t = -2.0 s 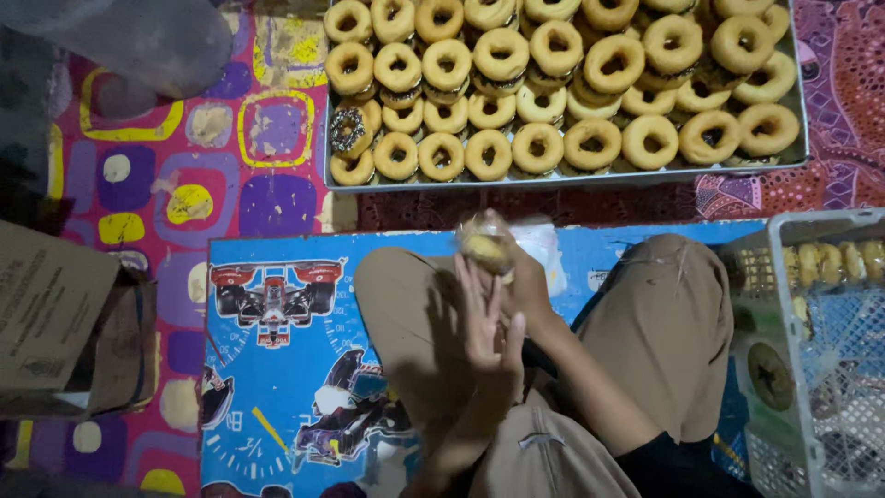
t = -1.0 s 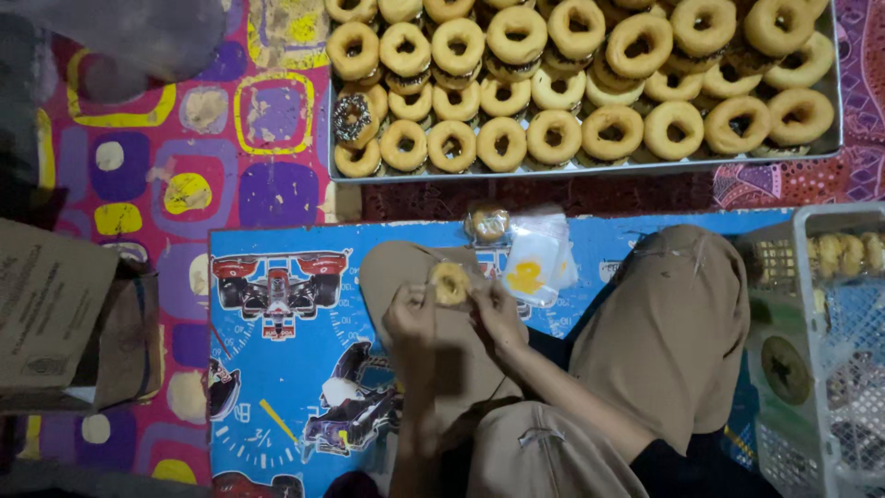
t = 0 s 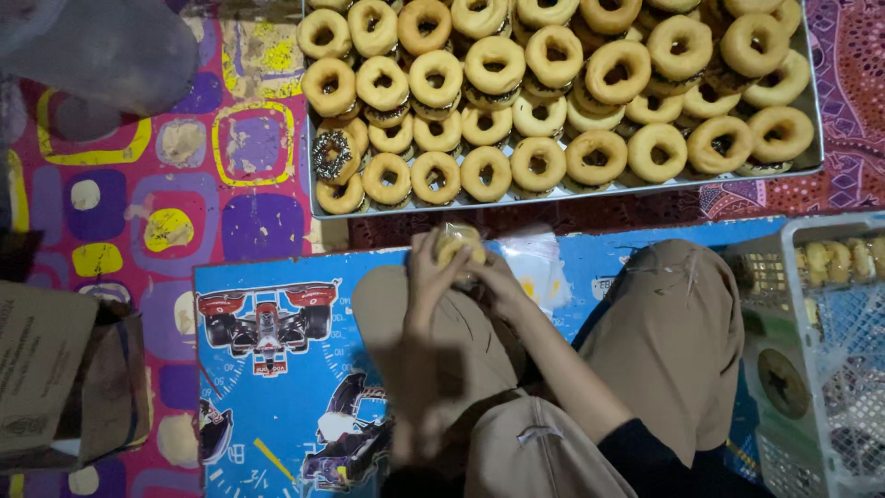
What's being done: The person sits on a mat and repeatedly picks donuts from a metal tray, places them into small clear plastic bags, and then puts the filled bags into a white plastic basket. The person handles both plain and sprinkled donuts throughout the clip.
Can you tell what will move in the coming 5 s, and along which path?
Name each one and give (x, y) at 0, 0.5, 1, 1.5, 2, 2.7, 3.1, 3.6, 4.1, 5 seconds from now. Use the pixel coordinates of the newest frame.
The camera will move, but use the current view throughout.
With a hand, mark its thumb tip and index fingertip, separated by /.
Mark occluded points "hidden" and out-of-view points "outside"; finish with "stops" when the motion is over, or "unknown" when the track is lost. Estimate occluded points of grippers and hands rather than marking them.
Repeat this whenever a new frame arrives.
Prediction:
bagged donut: (458, 248) (412, 359) (825, 294) (862, 314) (843, 319) stops
stack of bagged donuts: (462, 264) (426, 384) (805, 330) (846, 323) (878, 318) stops
chocolate sprinkled donut: (333, 154) (333, 154) (333, 154) (333, 154) (333, 154) (333, 154) (333, 154) (333, 154) (461, 310) (504, 313)
clear bag with yellow label: hidden hidden hidden hidden hidden (538, 277) (561, 269) (349, 288) (402, 269) (491, 302)
left hand: (469, 254)/(440, 235) (430, 373)/(383, 327) (628, 412)/(603, 320) (638, 345)/(615, 295) (548, 334)/(539, 311) (510, 291)/(482, 270) (592, 330)/(596, 310) (305, 290)/(315, 278) (351, 278)/(370, 252) (487, 348)/(493, 259)
right hand: (459, 269)/(463, 251) (435, 393)/(404, 337) (763, 343)/(834, 309) (836, 322)/outside (776, 278)/(790, 263) (544, 283)/(547, 274) (561, 319)/(560, 281) (344, 205)/(371, 146) (468, 340)/(476, 300) (539, 363)/(543, 319)

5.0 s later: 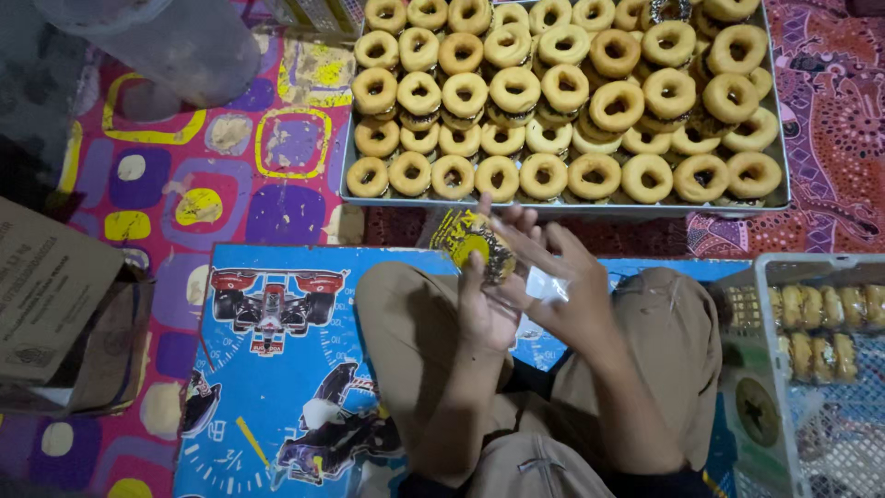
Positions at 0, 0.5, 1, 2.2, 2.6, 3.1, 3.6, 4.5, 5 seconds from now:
chocolate sprinkled donut: (487, 255) (515, 309) (552, 344) (465, 316) (426, 246) (458, 243) stops
clear bag with yellow label: (477, 246) (515, 305) (552, 339) (465, 317) (428, 250) (458, 243) stops
clear bag with yellow label: hidden hidden hidden hidden hidden hidden hidden (561, 297) (567, 271)
left hand: (468, 252)/(481, 197) (501, 271)/(490, 247) (535, 306)/(539, 305) (447, 268)/(452, 272) (402, 258)/(399, 263) (450, 242)/(436, 239) (520, 293)/(502, 277) (582, 305)/(584, 298) (540, 260)/(543, 246)
right hand: (510, 288)/(515, 243) (530, 298)/(525, 286) (556, 302)/(539, 275) (471, 280)/(461, 266) (458, 259)/(455, 272) (529, 283)/(535, 270) (524, 276)/(527, 266) (580, 322)/(572, 308) (561, 302)/(559, 287)

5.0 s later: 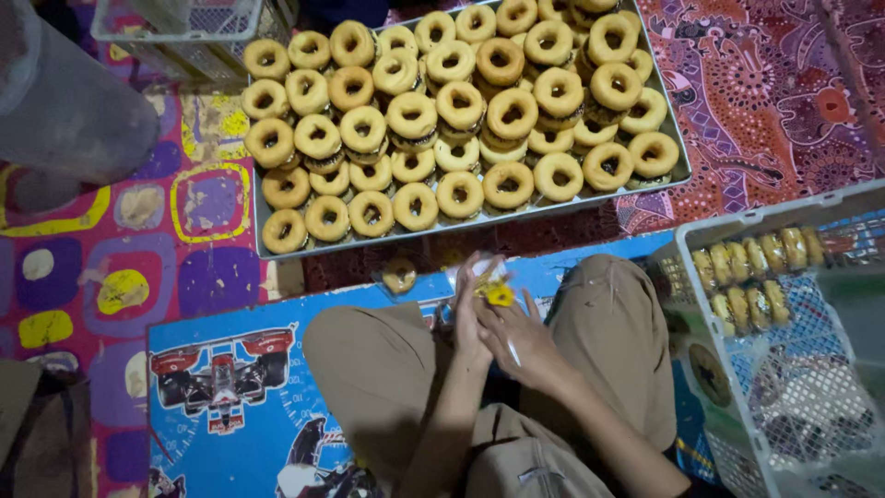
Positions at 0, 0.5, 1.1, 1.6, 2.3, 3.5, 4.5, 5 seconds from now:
golden donut with chocolate topping: (559, 178) (565, 174) (473, 299) (490, 377) (453, 365) (385, 348) (402, 280) (402, 280)
clear bag with yellow label: (495, 292) (415, 270) (450, 297) (485, 378) (453, 364) (383, 347) (402, 280) (402, 280)
clear bag with yellow label: hidden hidden hidden hidden hidden hidden (485, 265) (519, 293)
left hand: (468, 286)/(470, 270) (388, 268)/(399, 260) (416, 287)/(420, 262) (456, 324)/(474, 315) (437, 343)/(445, 335) (359, 350)/(354, 364) (452, 282)/(453, 268) (477, 299)/(509, 288)
right hand: (494, 326)/(489, 310) (546, 184)/(570, 142) (461, 329)/(504, 264) (469, 341)/(480, 330) (508, 300)/(505, 275) (412, 345)/(411, 352) (502, 267)/(502, 256) (506, 324)/(505, 312)

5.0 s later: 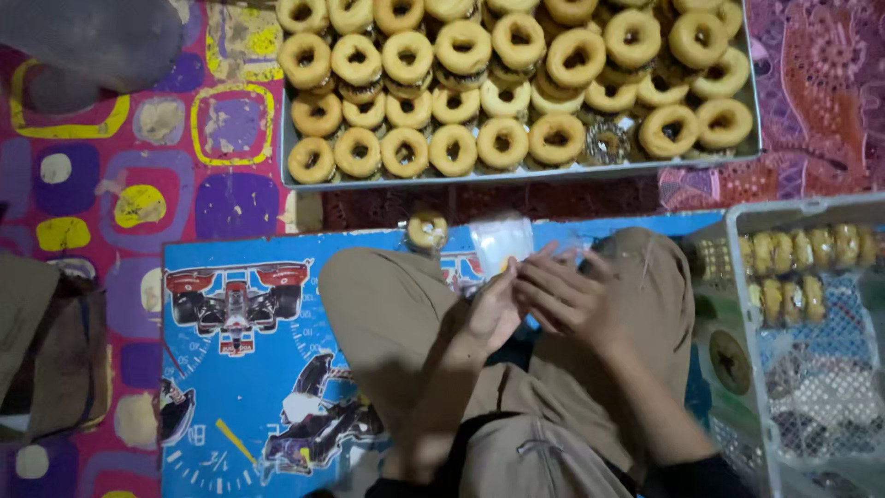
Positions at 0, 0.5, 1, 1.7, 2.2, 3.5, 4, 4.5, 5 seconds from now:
golden donut with sprinkled topping: (556, 140) (556, 140) (552, 153) (517, 283) (485, 245) hidden (442, 275) (460, 323) (408, 269)
clear bag with yellow label: (553, 263) (584, 209) (413, 228) (456, 220) (481, 248) (513, 341) (443, 279) (459, 324) (406, 271)
left hand: (507, 264)/(541, 256) (611, 293)/(608, 264) (381, 216)/(385, 201) (423, 209)/(446, 189) (467, 245)/(497, 200) (518, 348)/(521, 332) (412, 288)/(398, 248) (435, 279)/(444, 279) (379, 292)/(378, 293)
right hand: (536, 294)/(537, 281) (572, 267)/(589, 223) (546, 168)/(553, 136) (532, 314)/(549, 284) (523, 288)/(529, 264) (532, 358)/(517, 329) (548, 291)/(544, 229) (456, 314)/(465, 267) (443, 288)/(439, 293)

